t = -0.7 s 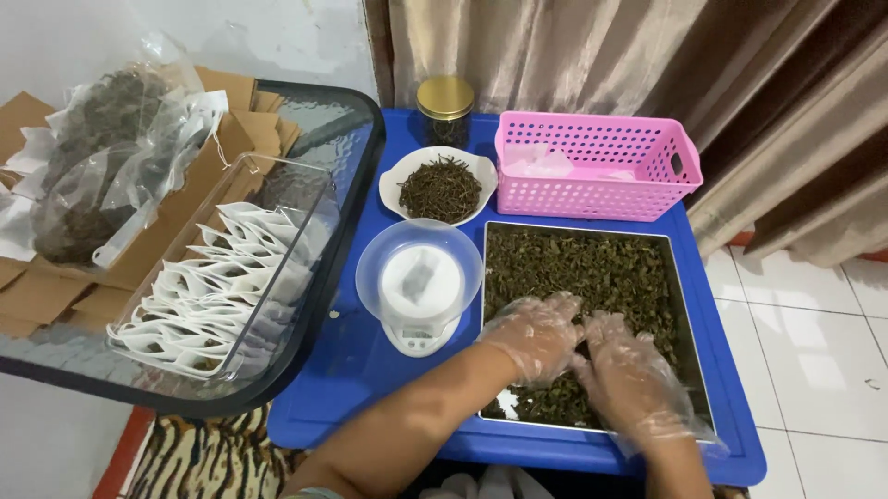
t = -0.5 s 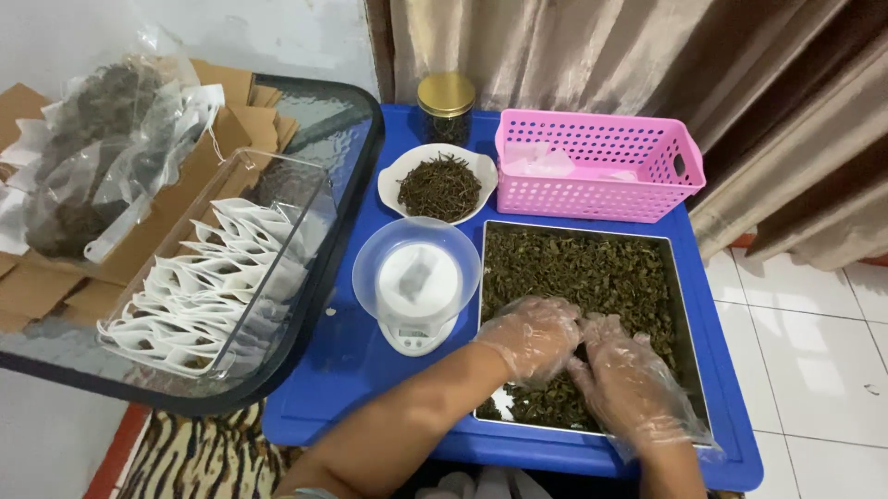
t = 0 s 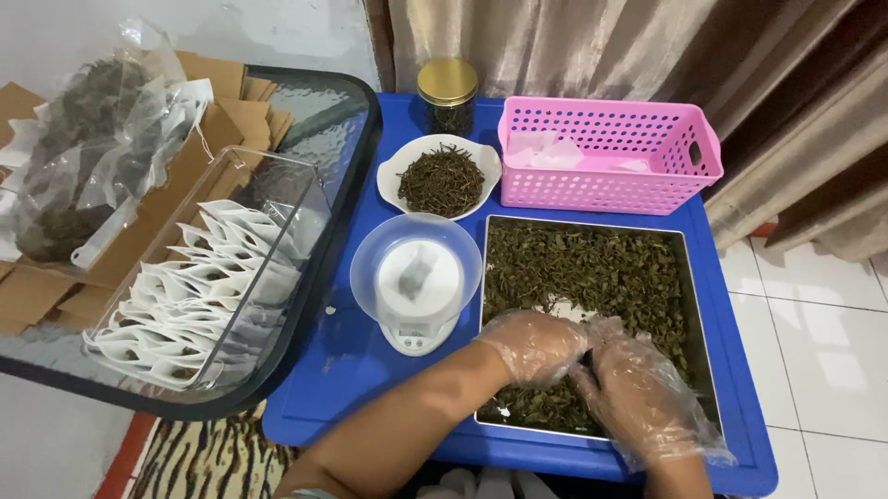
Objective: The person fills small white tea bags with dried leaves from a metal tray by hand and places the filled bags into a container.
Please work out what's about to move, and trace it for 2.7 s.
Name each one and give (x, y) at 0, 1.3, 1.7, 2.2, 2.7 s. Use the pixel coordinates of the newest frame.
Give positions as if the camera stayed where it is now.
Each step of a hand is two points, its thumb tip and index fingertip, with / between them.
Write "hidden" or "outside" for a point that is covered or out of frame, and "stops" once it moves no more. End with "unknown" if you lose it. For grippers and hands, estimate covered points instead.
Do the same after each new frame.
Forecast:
handful of dried tea leaves: (572, 363) (587, 320) (592, 367) (593, 338) (574, 342)
left hand: (553, 362)/(604, 341) (594, 324)/(614, 285) (584, 397)/(616, 332) (567, 345)/(572, 343) (572, 347)/(571, 344)
right hand: (569, 365)/(587, 333) (645, 341)/(663, 308) (608, 392)/(624, 328) (608, 364)/(609, 355) (557, 162)/(549, 168)

